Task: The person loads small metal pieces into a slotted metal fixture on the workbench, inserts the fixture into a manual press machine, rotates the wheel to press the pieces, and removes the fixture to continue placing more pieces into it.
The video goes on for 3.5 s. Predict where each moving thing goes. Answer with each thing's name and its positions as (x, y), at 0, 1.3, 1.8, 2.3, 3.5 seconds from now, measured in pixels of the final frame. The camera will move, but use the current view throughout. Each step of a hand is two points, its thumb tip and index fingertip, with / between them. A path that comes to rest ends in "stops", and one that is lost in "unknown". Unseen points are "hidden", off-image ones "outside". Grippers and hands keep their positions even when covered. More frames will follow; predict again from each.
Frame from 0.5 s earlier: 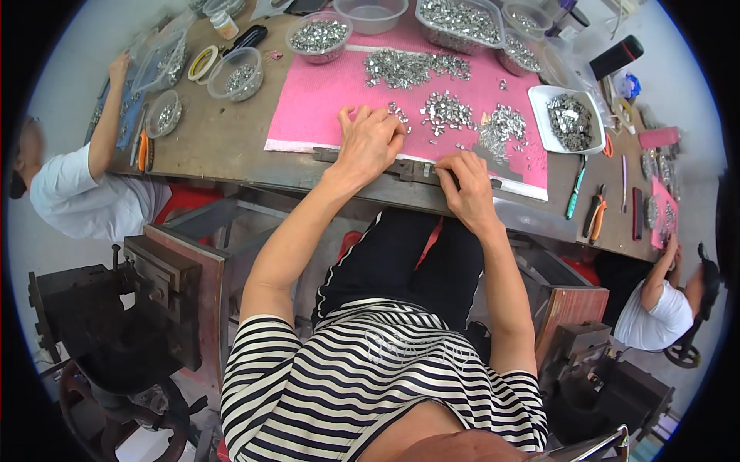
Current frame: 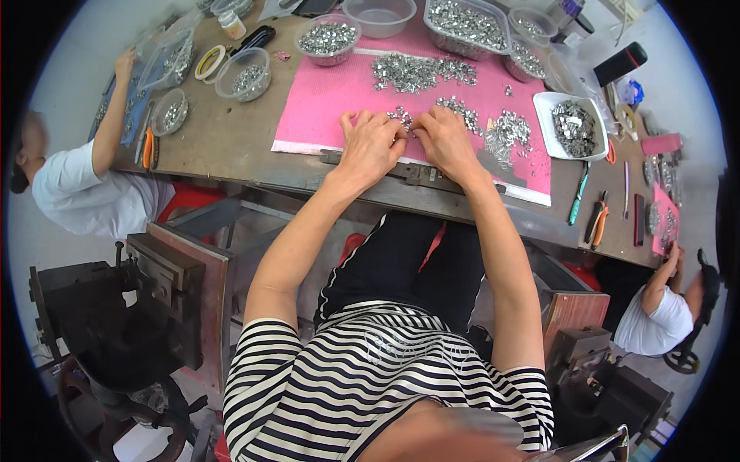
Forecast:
small silver metal piece: hidden (397, 136) (399, 134) (398, 133) (436, 169)
left hand: (401, 139)/(399, 135) (390, 142)/(389, 137) (391, 140)/(392, 137) (389, 144)/(391, 140) (430, 168)/(431, 164)
right hand: (417, 130)/(417, 125) (427, 141)/(422, 136) (425, 137)/(420, 131) (423, 134)/(419, 129) (449, 139)/(451, 136)

